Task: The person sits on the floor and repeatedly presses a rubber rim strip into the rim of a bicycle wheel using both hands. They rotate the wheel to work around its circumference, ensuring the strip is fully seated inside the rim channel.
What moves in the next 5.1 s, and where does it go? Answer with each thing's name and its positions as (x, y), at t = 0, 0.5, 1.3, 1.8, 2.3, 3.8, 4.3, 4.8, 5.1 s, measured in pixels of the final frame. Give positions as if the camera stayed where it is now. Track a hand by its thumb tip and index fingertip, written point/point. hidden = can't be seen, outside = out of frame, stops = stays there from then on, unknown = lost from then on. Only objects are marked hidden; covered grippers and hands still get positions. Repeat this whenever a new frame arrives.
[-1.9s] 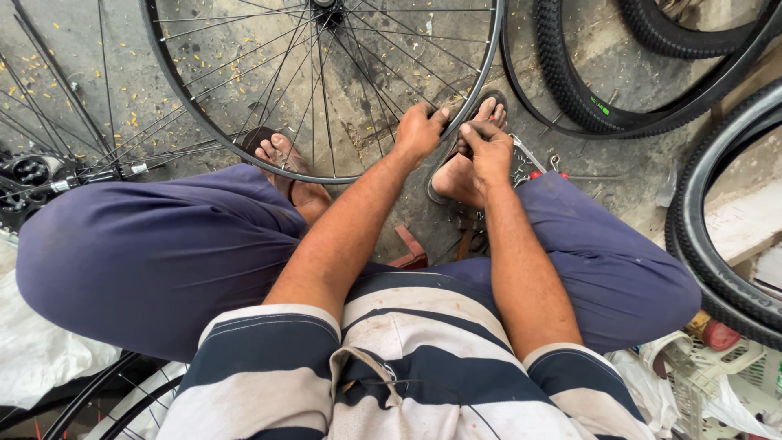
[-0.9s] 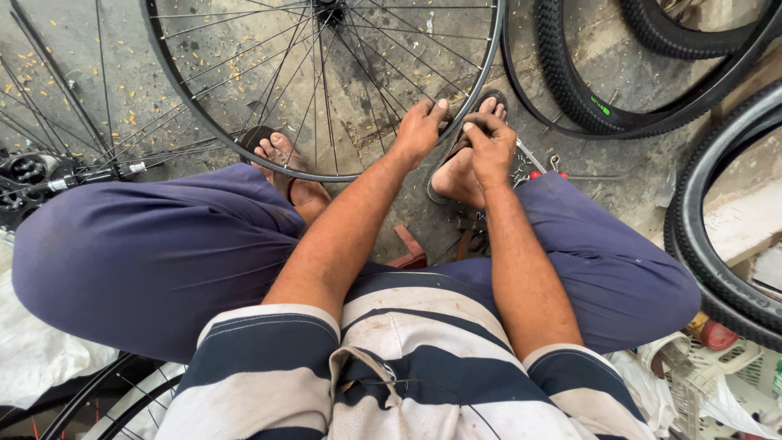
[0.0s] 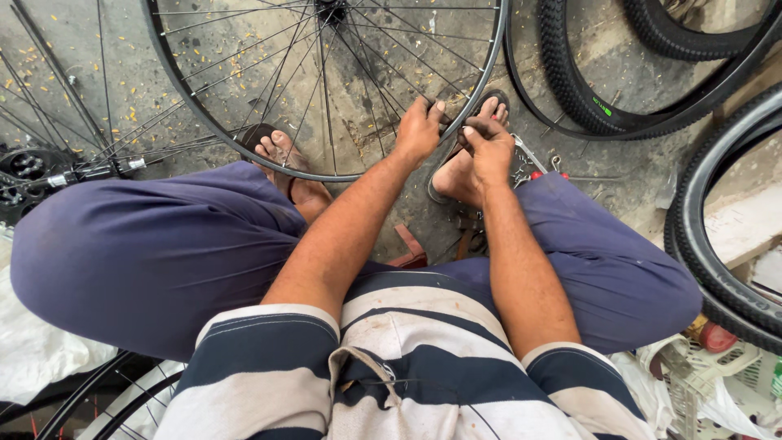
spoked bicycle wheel: (330, 15) (330, 15) (328, 17) (326, 12) outside (321, 5) (321, 2) (318, 45) outside
left hand: (444, 100)/(441, 106) (445, 100)/(441, 109) (442, 101)/(437, 112) (441, 106)/(428, 112) (443, 115)/(447, 106) (441, 118)/(447, 105) (433, 103)/(438, 86) (404, 128)/(387, 120) (396, 126)/(385, 121)
right hand: (466, 124)/(468, 114) (456, 121)/(474, 118) (449, 125)/(466, 121) (446, 124)/(453, 116) (444, 123)/(449, 114) (441, 127)/(447, 115) (442, 121)/(444, 113) (445, 116)/(458, 103) (628, 211)/(649, 201)

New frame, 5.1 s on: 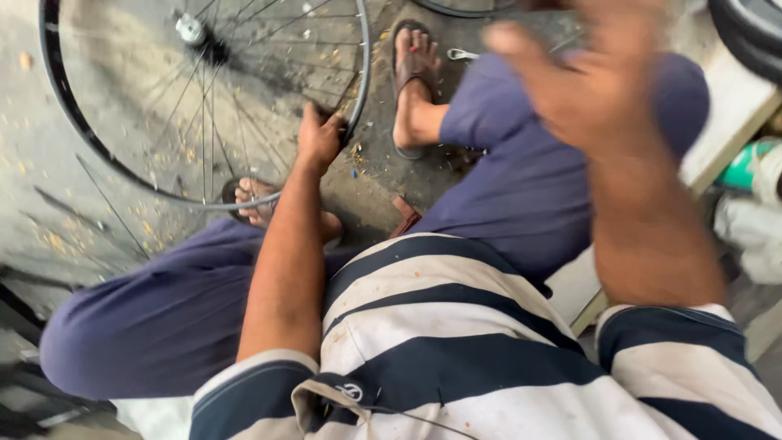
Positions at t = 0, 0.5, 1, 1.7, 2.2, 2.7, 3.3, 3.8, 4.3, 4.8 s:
left hand: (340, 110)/(331, 111) (300, 132)/(298, 120) (300, 141)/(294, 129) (302, 143)/(296, 133) (307, 145)/(300, 135) (306, 140)/(300, 128) (309, 121)/(302, 111) (310, 109)/(305, 103) (320, 94)/(316, 92) (344, 80)/(342, 80)
right hand: (517, 51)/(532, 25) (516, 136)/(526, 121) (473, 144)/(467, 134) (472, 144)/(483, 127) (461, 118)/(470, 102) (456, 127)/(447, 99) (479, 129)/(466, 113) (472, 119)/(464, 110) (494, 114)/(492, 105) outside

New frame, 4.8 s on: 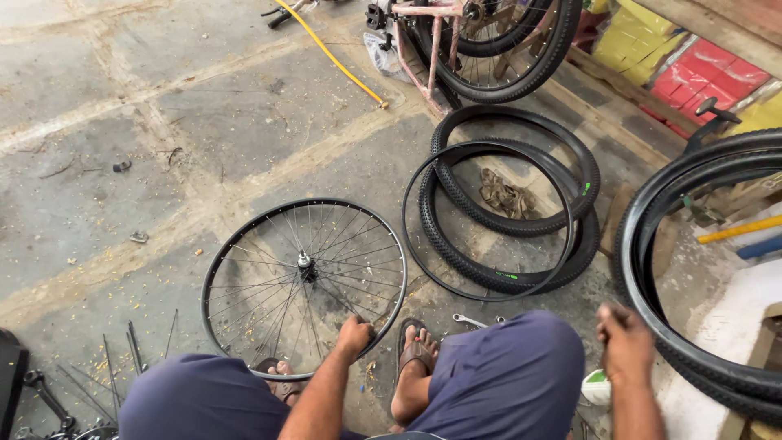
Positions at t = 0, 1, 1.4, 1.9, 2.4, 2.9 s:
spoked bicycle wheel: (305, 281) (310, 294) (308, 300) (304, 289) (302, 282) (303, 280)
left hand: (374, 323)/(372, 324) (390, 332)/(383, 328) (391, 336)/(383, 332) (384, 335)/(379, 333) (383, 341)/(372, 332) (383, 334)/(370, 327)
right hand: (596, 312)/(599, 306) (392, 341)/(398, 330) (386, 343)/(395, 334) (383, 342)/(395, 334) (381, 347)/(390, 341) (382, 346)/(390, 342)

